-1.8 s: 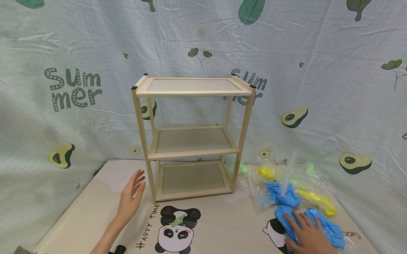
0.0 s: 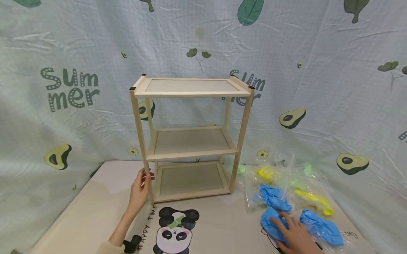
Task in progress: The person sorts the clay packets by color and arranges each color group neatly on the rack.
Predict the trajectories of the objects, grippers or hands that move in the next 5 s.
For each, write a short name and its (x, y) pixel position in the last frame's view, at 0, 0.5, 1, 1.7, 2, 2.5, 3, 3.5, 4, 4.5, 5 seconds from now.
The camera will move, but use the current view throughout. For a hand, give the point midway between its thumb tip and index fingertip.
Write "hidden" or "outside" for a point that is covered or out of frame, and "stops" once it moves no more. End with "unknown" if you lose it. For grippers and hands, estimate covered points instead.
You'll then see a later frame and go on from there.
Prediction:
blue clay packet: (274, 224) (268, 219) (262, 203) (261, 169) (264, 147) (262, 93) (251, 52) (226, 80) (225, 84) (226, 83) (222, 80)
right hand: (269, 232) (262, 224) (258, 206) (257, 172) (261, 150) (262, 96) (249, 57) (228, 81) (230, 94) (226, 91) (215, 87)

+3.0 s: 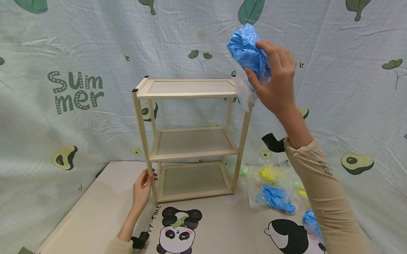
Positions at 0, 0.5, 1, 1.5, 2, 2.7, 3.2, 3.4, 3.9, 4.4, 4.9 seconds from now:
blue clay packet: (250, 52) (227, 81) (225, 84) (227, 83) (223, 81) stops
right hand: (248, 58) (229, 81) (231, 95) (227, 91) (216, 88) (215, 91) (225, 101) (229, 108) (234, 144) (243, 173) (249, 192)

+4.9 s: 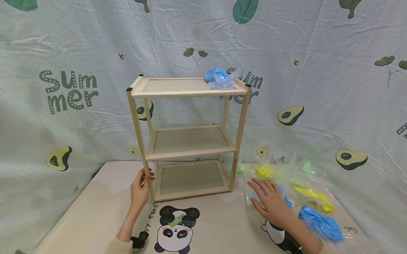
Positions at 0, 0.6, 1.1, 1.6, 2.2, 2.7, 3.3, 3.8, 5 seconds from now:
blue clay packet: (275, 193) (272, 193) (272, 194) (271, 194) (270, 195) (270, 197) (268, 200) stops
right hand: (245, 190) (257, 200) (266, 197) (268, 195) (265, 196) (264, 197) (263, 201) (263, 203) (266, 199)

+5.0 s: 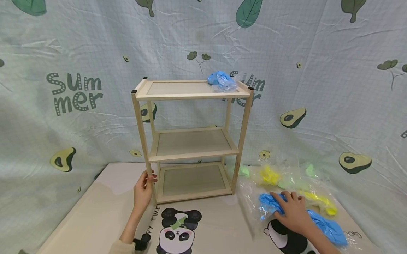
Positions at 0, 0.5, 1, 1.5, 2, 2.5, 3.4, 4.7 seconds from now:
blue clay packet: (274, 204) (276, 197) (277, 186) (275, 171) (274, 145) (270, 107) (206, 75) (195, 85)
right hand: (268, 201) (272, 195) (275, 183) (275, 170) (276, 145) (273, 107) (208, 75) (199, 88)

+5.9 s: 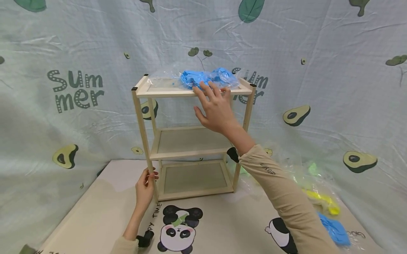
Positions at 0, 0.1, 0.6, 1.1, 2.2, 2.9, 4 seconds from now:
blue clay packet: (335, 230) (335, 230) (335, 230) (335, 230) (335, 230) (335, 230) (325, 227)
right hand: (192, 97) (192, 97) (194, 100) (207, 112) (241, 168) (280, 201) (320, 233)

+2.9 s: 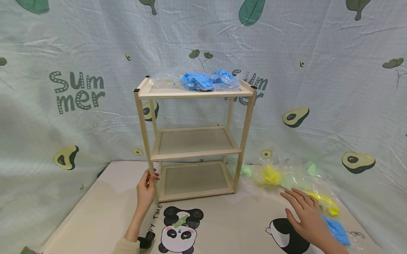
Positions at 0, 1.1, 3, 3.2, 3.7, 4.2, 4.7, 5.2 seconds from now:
blue clay packet: (336, 230) (325, 227) (318, 230) (316, 227) (309, 220) (301, 204) (294, 183) (295, 161)
right hand: (281, 201) (320, 233) (310, 235) (310, 234) (301, 229) (294, 215) (290, 193) (294, 171)

